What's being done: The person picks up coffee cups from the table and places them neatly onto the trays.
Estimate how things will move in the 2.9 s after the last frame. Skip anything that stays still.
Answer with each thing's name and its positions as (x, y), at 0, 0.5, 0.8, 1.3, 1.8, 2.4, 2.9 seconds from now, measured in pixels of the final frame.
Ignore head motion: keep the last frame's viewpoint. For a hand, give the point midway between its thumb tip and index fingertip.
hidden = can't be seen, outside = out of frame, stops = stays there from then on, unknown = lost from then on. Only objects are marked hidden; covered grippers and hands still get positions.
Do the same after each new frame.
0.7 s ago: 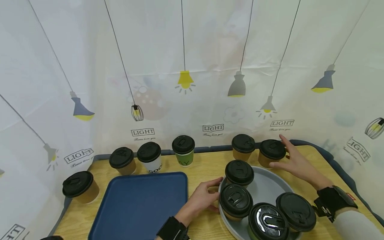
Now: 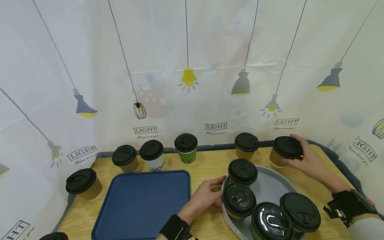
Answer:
brown paper cup with black lid: (286, 151) (298, 160) (295, 170) (288, 178) (286, 182) (287, 183) (320, 170)
right hand: (282, 146) (296, 154) (293, 162) (285, 171) (283, 177) (289, 175) (293, 157)

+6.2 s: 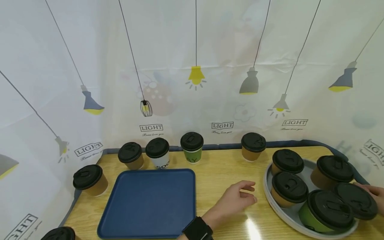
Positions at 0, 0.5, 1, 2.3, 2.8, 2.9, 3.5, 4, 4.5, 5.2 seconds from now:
blue rectangular tray: (151, 201) (151, 201) (151, 201) (153, 202) (172, 204) (178, 204) (198, 206) (201, 205) stops
left hand: (253, 186) (188, 170) (142, 171) (118, 190) (133, 189) (137, 189) (155, 189) (160, 186) (138, 170) (82, 176)

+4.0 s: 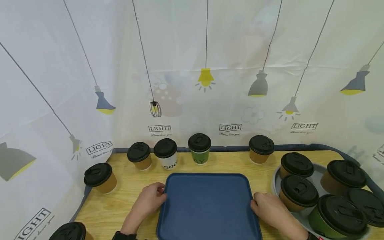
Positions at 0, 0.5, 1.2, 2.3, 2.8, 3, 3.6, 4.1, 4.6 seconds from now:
brown paper cup with black lid: (71, 233) (71, 233) (71, 233) (71, 233) (71, 233) (71, 233) (98, 220) (132, 202) (186, 188)
left hand: (167, 187) (147, 169) (94, 173) unknown

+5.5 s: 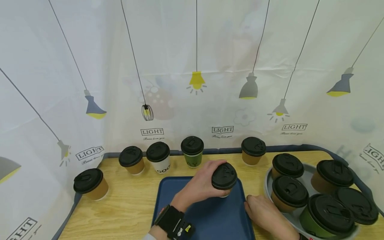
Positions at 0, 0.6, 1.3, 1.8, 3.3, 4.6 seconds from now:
left hand: (227, 173) (233, 174) (220, 171) (162, 188) (148, 196) (147, 196)
right hand: (244, 202) (244, 202) (244, 203) (244, 203) (252, 147) (248, 142)

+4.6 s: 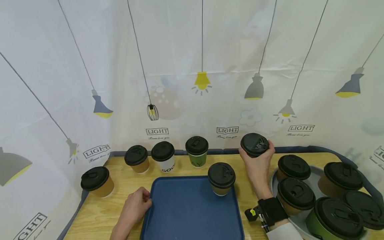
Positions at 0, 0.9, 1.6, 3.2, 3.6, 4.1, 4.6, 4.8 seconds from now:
brown paper cup with black lid: (254, 147) (255, 166) (247, 198) (236, 212) stops
left hand: (152, 195) (152, 194) (156, 193) (156, 193) (156, 194) (159, 194) (166, 177) (177, 165)
right hand: (253, 143) (254, 159) (244, 189) unknown

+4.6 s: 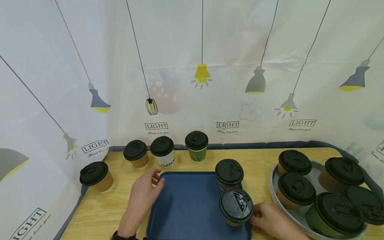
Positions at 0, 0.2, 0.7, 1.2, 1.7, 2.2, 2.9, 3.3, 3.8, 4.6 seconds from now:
green paper cup with black lid: (197, 146) (197, 146) (197, 146) (197, 145) (197, 146) (197, 147) (195, 158) (195, 164) (198, 171) (201, 175)
left hand: (166, 173) (177, 160) (194, 144) (196, 139) (198, 139) (197, 140) (195, 151) (196, 157) (199, 162) (202, 166)

